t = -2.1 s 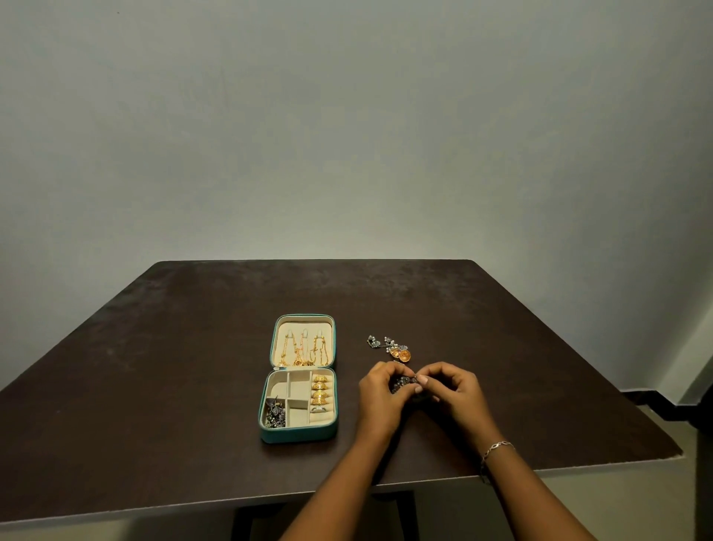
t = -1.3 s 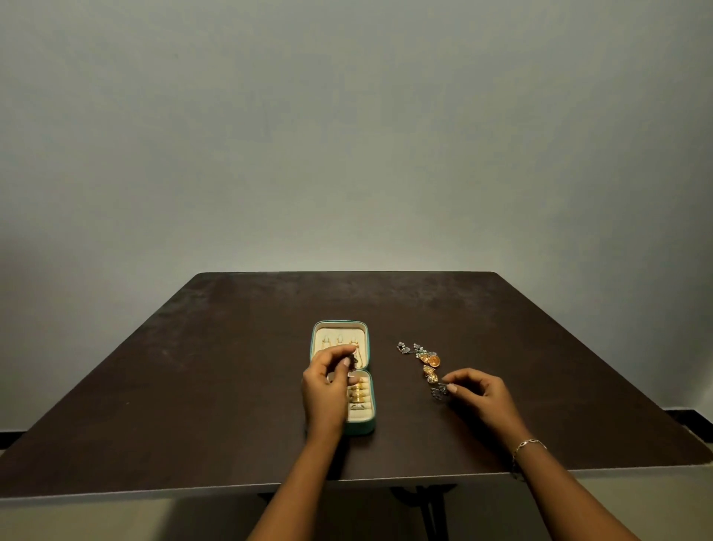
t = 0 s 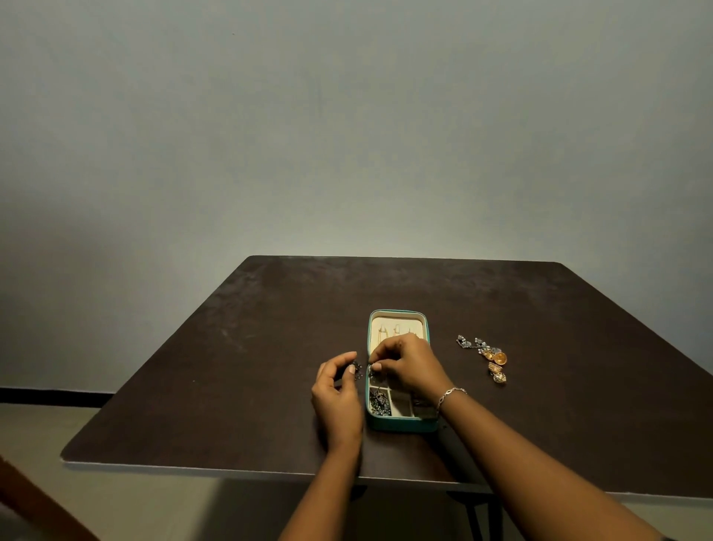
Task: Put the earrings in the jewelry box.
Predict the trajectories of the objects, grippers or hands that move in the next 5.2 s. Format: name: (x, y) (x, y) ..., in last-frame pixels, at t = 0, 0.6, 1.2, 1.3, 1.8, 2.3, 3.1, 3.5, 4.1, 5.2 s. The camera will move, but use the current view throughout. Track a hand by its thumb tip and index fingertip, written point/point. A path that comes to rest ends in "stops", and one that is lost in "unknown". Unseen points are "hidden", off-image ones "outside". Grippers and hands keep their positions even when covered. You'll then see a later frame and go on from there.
dark silver earring: (358, 369) (358, 369) (362, 371) (369, 366) (378, 374) hidden hidden (382, 378) stops
gold bell earring: (497, 357) (497, 357) (497, 357) (497, 357) (497, 357) (497, 357) (497, 357) (497, 357) (504, 363) (520, 372)
left hand: (349, 368)/(358, 352) (349, 368)/(357, 354) (354, 372)/(342, 341) (344, 374)/(344, 342) (342, 374)/(351, 354) (343, 374)/(352, 353) (371, 363)/(379, 356) (500, 393)/(514, 381) (484, 374)/(498, 356) (490, 373)/(487, 361)
right hand: (373, 367)/(369, 363) (377, 369)/(372, 367) (364, 361)/(357, 356) (369, 357)/(362, 351) (383, 368)/(376, 370) (394, 368)/(377, 366) (517, 406)/(516, 403) (514, 380)/(514, 374) (525, 364)/(506, 359) (511, 383)/(509, 369)

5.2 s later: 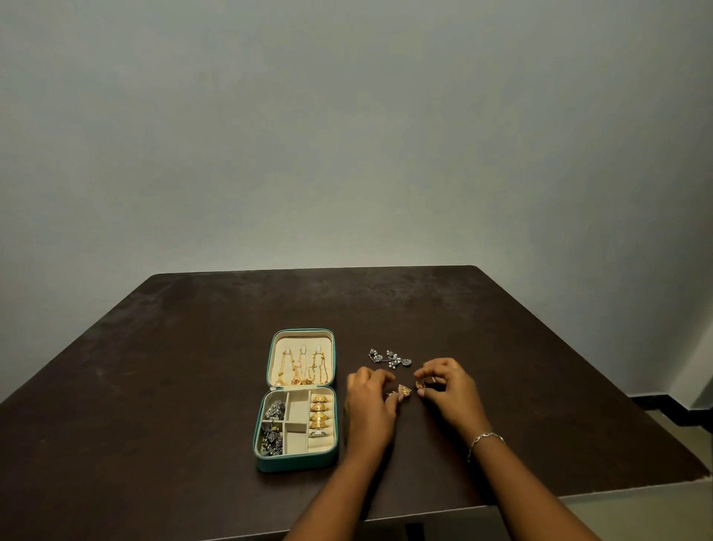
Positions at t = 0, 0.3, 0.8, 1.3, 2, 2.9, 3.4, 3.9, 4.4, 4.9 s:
gold bell earring: (424, 383) (429, 385) (429, 387) (433, 422) (435, 420) (405, 423) (362, 429) (295, 424) (293, 394) (294, 409)
gold bell earring: (402, 392) (401, 392) (395, 396) (397, 401) (404, 409) (350, 426) (233, 415) (231, 423) stops
left hand: (397, 387)/(395, 374) (390, 380)/(391, 380) (375, 398)/(394, 385) (395, 396)/(397, 387) (402, 391)/(405, 382) (351, 414)/(353, 400) (229, 406)/(226, 382) (232, 412)/(237, 397) stops
right hand: (420, 394)/(414, 381) (419, 388)/(418, 385) (424, 387)/(419, 382) (426, 419)/(425, 402) (432, 417)/(430, 396) (413, 405)/(404, 400) (367, 408)/(360, 405) (299, 402)/(296, 404) (292, 382)/(287, 381) (290, 397)/(289, 394)

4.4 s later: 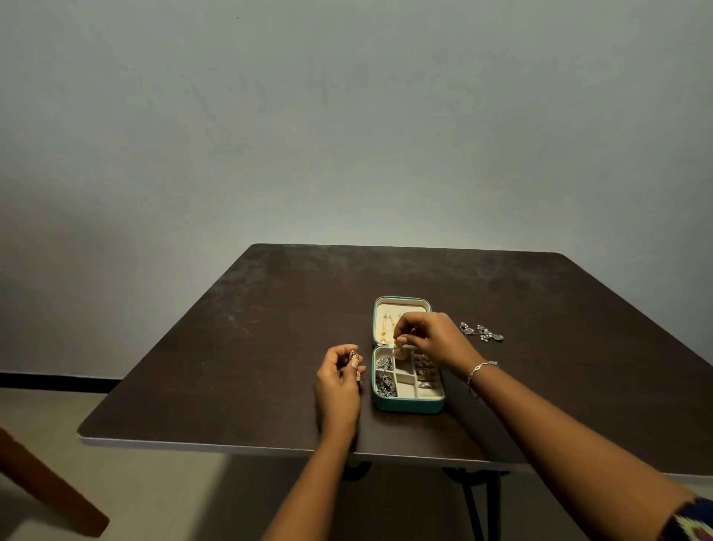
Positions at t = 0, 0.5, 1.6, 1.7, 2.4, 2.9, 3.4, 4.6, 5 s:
gold bell earring: (401, 350) (401, 363) stops
gold bell earring: (355, 366) (355, 365) (381, 351) (387, 347) (404, 347) (404, 361) hidden (406, 359) (406, 359)
left hand: (353, 359)/(359, 347) (353, 358)/(360, 346) (383, 345)/(373, 321) (387, 343)/(376, 316) (398, 354)/(401, 345) (404, 368)/(404, 355) (397, 363)/(395, 353) (506, 358)/(502, 347) (470, 344)/(475, 334)
right hand: (400, 339)/(396, 338) (398, 352)/(397, 350) (381, 338)/(385, 335) (383, 336)/(386, 333) (410, 335)/(402, 330) (413, 347)/(401, 343) (417, 362)/(400, 355) (510, 367)/(505, 347) (503, 340)/(500, 330)

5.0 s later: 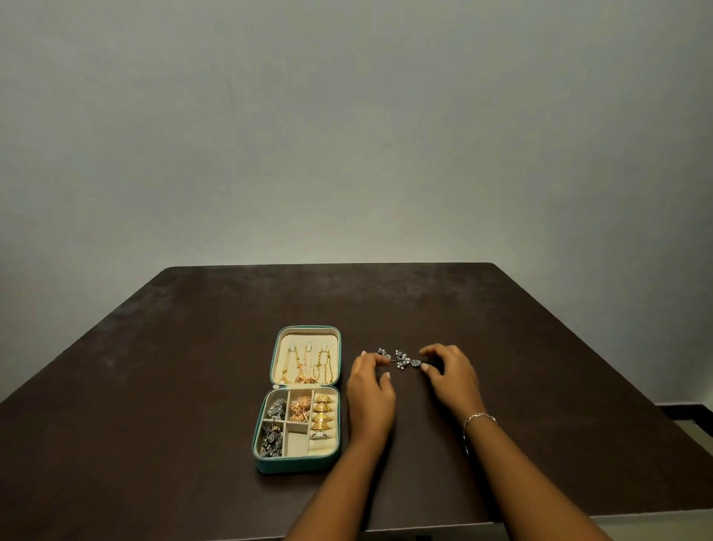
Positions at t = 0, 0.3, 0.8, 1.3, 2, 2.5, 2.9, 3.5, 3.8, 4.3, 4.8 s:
long silver dangling earring: (405, 360) (405, 359) (424, 375) (432, 411) (392, 406) (378, 378) (379, 379) (389, 384) (400, 394) (421, 419) (413, 415)
long silver dangling earring: (383, 354) (383, 354) (383, 354) (383, 354) (383, 354) (384, 355) (383, 356) (408, 388) (432, 418) (456, 414) (449, 429)
left hand: (382, 375)/(388, 363) (376, 357)/(384, 348) (394, 365)/(401, 349) (435, 413)/(440, 397) (389, 384)/(398, 376) (377, 380)/(377, 360) (380, 380)/(379, 361) (389, 393)/(395, 370) (401, 392)/(408, 381) (415, 386)/(426, 384) (409, 382)/(423, 378)
right hand: (422, 366)/(419, 355) (413, 354)/(413, 357) (428, 373)/(427, 379) (433, 398)/(425, 403) (429, 384)/(416, 371) (410, 365)/(383, 346) (413, 371)/(381, 349) (420, 402)/(410, 383) (440, 403)/(430, 396) (457, 395)/(451, 393) (453, 403)/(447, 401)

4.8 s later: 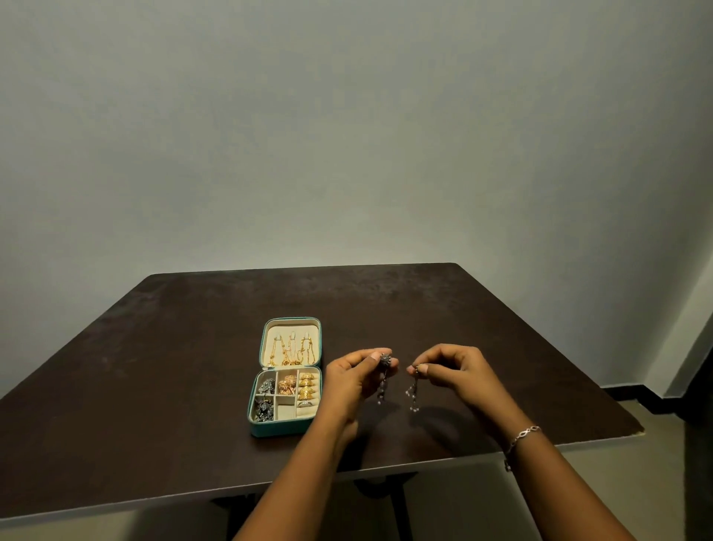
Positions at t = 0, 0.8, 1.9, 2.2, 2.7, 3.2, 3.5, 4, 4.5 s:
long silver dangling earring: (383, 378) (276, 369) (255, 380) (264, 386) (280, 401) (285, 408) stops
long silver dangling earring: (413, 388) (326, 376) (277, 402) (279, 407) (280, 415) stops
left hand: (381, 354)/(392, 350) (281, 357)/(284, 344) (258, 365)/(261, 353) (268, 370)/(271, 358) (285, 382)/(286, 373) (287, 392)/(290, 389) (292, 402)/(292, 399) (254, 395)/(254, 367) (266, 394)/(266, 371)
right hand: (417, 369)/(411, 368) (344, 350)/(335, 348) (288, 386)/(284, 383) (290, 391)/(283, 386) (332, 374)/(323, 375) (340, 377)/(329, 379) (338, 384)/(326, 382) (328, 463)/(313, 400) (315, 410)/(302, 364)

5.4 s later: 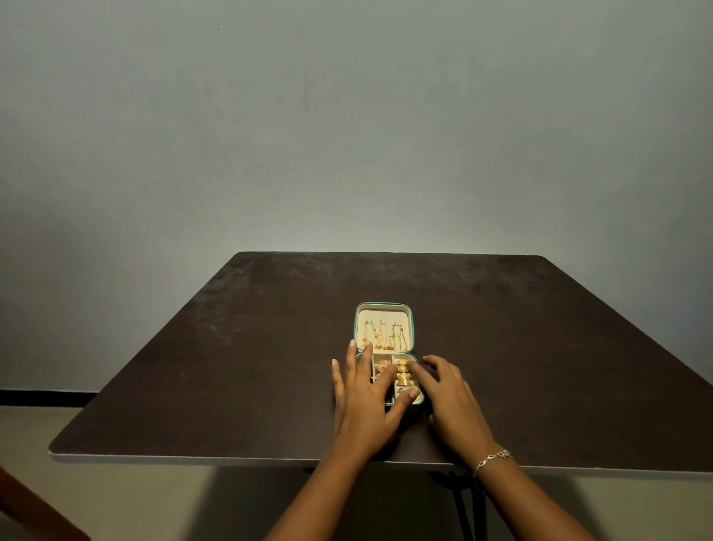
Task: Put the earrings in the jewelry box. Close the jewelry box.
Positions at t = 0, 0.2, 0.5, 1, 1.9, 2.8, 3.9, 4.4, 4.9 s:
teal jewelry box: (385, 364) (385, 364) (385, 364) (385, 364) (388, 365) (410, 345) (414, 347) (415, 357) (415, 358)
left hand: (416, 391)/(398, 354) (421, 398)/(405, 357) (425, 389)/(406, 374) (420, 394)/(405, 387) (349, 338)/(365, 337) (382, 319)/(395, 322) (371, 314)/(386, 319) (362, 315)/(383, 318) (371, 322)/(388, 324)
right hand: (415, 394)/(407, 352) (414, 394)/(407, 352) (413, 393)/(408, 352) (413, 397)/(410, 349) (411, 357)/(420, 338) (450, 317)/(437, 321) (467, 320)/(444, 314) (467, 326)/(441, 321) (420, 366)/(426, 332)

